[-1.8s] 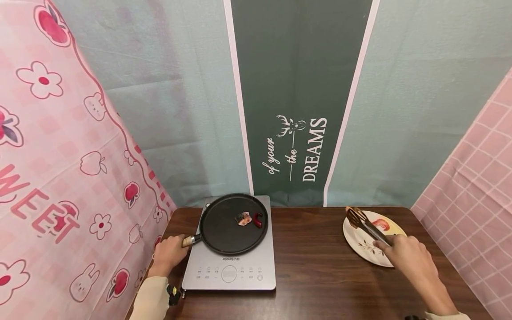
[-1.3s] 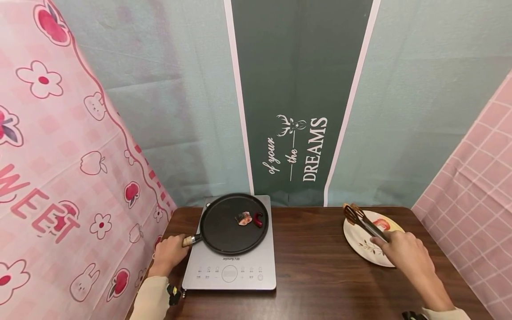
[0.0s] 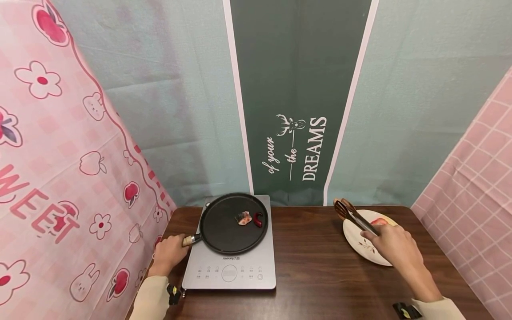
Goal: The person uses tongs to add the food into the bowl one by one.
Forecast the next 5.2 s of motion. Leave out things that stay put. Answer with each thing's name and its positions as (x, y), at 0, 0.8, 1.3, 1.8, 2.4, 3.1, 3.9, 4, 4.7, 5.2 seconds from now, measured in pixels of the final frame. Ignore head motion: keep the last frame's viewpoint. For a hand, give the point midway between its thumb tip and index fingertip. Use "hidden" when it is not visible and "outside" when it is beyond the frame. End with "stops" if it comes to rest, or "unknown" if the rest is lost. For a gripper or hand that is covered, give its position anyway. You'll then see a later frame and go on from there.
metal tongs: (358, 220) (351, 217) (347, 216) (343, 213) (332, 211) (323, 210) (312, 208) (311, 208) (302, 209) (297, 209)
orange chicken wing: (341, 208) (334, 205) (331, 204) (326, 201) (316, 199) (306, 198) (295, 198) (294, 198) (285, 199) (280, 200)
right hand: (374, 234) (366, 235) (361, 232) (355, 229) (350, 230) (338, 226) (327, 225) (326, 225) (317, 225) (312, 226)

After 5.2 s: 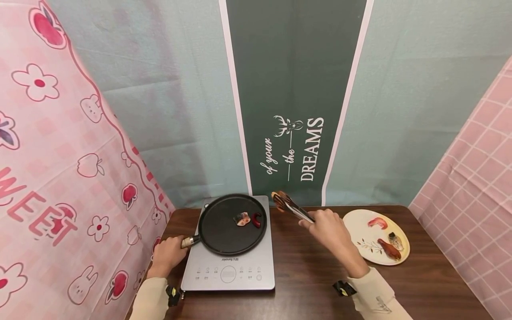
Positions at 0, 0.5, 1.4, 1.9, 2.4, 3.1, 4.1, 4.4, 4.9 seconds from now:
metal tongs: (295, 209) (289, 210) (278, 215) (274, 218) (269, 219) (264, 225) (259, 232) (258, 234) (255, 239)
orange chicken wing: (278, 200) (272, 202) (262, 207) (257, 209) (253, 211) (247, 218) (241, 225) (240, 228) (237, 233)
right hand: (311, 225) (303, 225) (293, 231) (289, 232) (285, 235) (280, 240) (273, 247) (272, 249) (269, 252)

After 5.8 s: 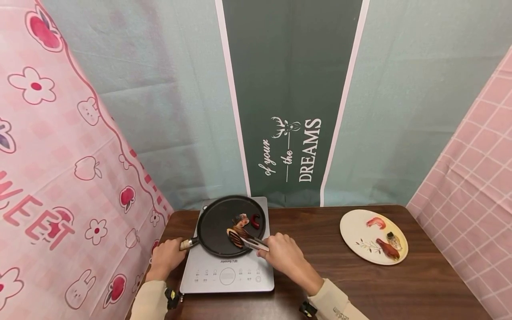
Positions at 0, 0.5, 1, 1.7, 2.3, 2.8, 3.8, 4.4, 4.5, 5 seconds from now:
metal tongs: (252, 242) (252, 242) (253, 243) (254, 241) (257, 238) (264, 237) (279, 233) (289, 230) (291, 230) (299, 226)
right hand: (266, 256) (268, 255) (268, 257) (269, 255) (275, 254) (280, 252) (293, 247) (305, 245) (307, 244) (316, 241)

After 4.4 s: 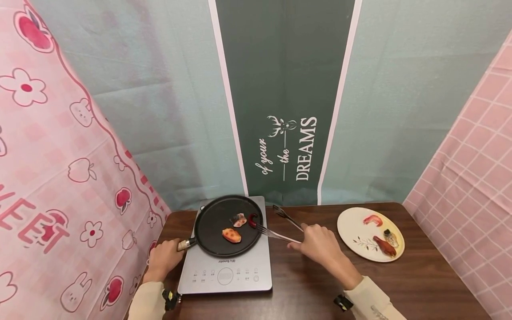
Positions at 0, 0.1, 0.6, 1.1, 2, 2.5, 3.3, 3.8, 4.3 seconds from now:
metal tongs: (286, 229) (288, 229) (296, 225) (304, 223) (317, 221) (326, 220) (341, 219) (354, 220) (365, 221)
right hand: (302, 244) (304, 243) (313, 240) (320, 239) (334, 239) (343, 238) (358, 238) (370, 237) (381, 236)

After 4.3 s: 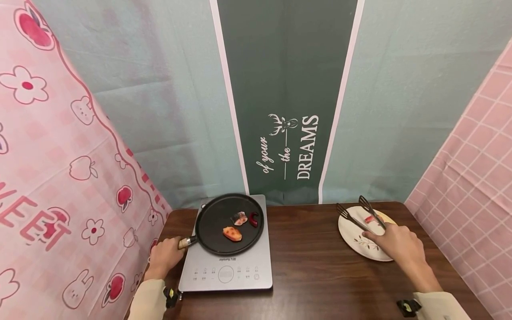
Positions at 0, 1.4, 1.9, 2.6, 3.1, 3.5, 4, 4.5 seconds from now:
metal tongs: (366, 220) (384, 226) (384, 227) (384, 229) (383, 229) stops
right hand: (382, 235) (400, 246) (401, 246) (402, 248) (400, 246) (401, 247) (398, 244) (394, 245)

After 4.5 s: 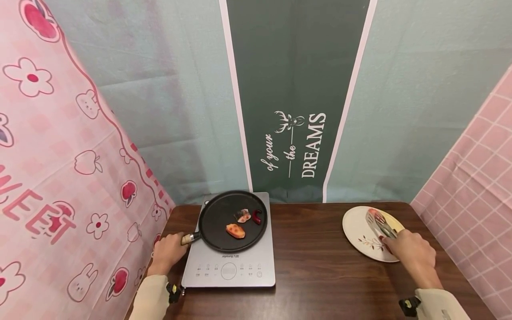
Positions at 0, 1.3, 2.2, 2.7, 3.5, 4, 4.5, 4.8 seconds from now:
metal tongs: (386, 228) (385, 228) (381, 224) (377, 219) (369, 214) (363, 212) (356, 210) (352, 209)
pink shrimp: (374, 214) (370, 213) (364, 206) (359, 202) (350, 196) (343, 193) (337, 191) (333, 190)
right hand: (400, 247) (402, 246) (399, 243) (395, 239) (385, 229) (377, 227) (370, 225) (365, 226)

